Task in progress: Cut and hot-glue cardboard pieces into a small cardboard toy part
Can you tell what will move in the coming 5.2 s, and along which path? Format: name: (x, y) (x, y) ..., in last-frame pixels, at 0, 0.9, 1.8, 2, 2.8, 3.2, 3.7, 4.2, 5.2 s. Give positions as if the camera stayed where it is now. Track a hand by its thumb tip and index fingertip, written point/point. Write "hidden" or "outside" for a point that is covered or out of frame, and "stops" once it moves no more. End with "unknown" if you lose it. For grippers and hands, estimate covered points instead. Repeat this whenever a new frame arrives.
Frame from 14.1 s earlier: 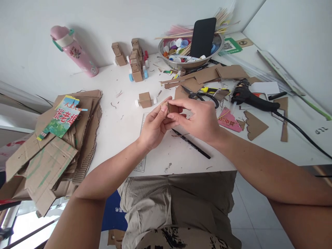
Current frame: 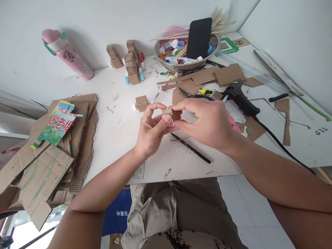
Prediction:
left hand: (172, 115)/(163, 109) (172, 115)/(161, 110) (171, 116)/(161, 111) (171, 116)/(163, 112) (176, 118)/(165, 112) (176, 122)/(165, 112) (176, 124)/(168, 111) (179, 125)/(165, 110) (177, 121)/(167, 114)
right hand: (167, 117)/(165, 117) (168, 118)/(164, 116) (166, 118)/(164, 118) (166, 119)/(164, 118) (164, 122)/(166, 120) (166, 120)/(165, 124) (164, 122)/(163, 125) (164, 123)/(164, 124) (165, 121)/(165, 121)

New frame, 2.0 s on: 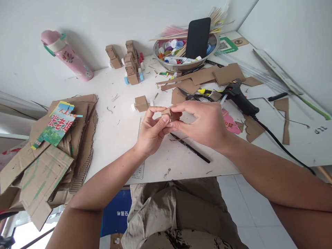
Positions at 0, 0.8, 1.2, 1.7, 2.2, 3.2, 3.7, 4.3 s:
left hand: (169, 116)/(162, 112) (174, 118)/(164, 112) (175, 122)/(164, 112) (174, 124)/(167, 111) (177, 124)/(164, 110) (175, 121)/(166, 114) (172, 119)/(163, 115) (170, 119)/(161, 116)
right hand: (165, 118)/(164, 118) (163, 122)/(165, 120) (165, 120)/(164, 124) (164, 122)/(162, 125) (163, 122)/(163, 124) (164, 121)/(164, 121) (162, 126)/(165, 121) (166, 122)/(159, 119)

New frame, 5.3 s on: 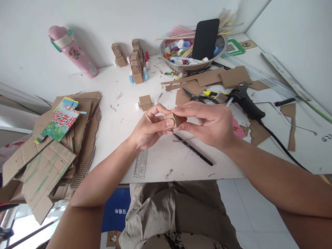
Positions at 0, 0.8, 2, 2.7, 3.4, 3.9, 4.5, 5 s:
right hand: (169, 125)/(165, 116) (170, 125)/(169, 118) (171, 124)/(170, 122) (172, 124)/(170, 123) (171, 125)/(170, 123) (170, 125)/(170, 122) (167, 123)/(165, 116) (167, 121)/(165, 114)

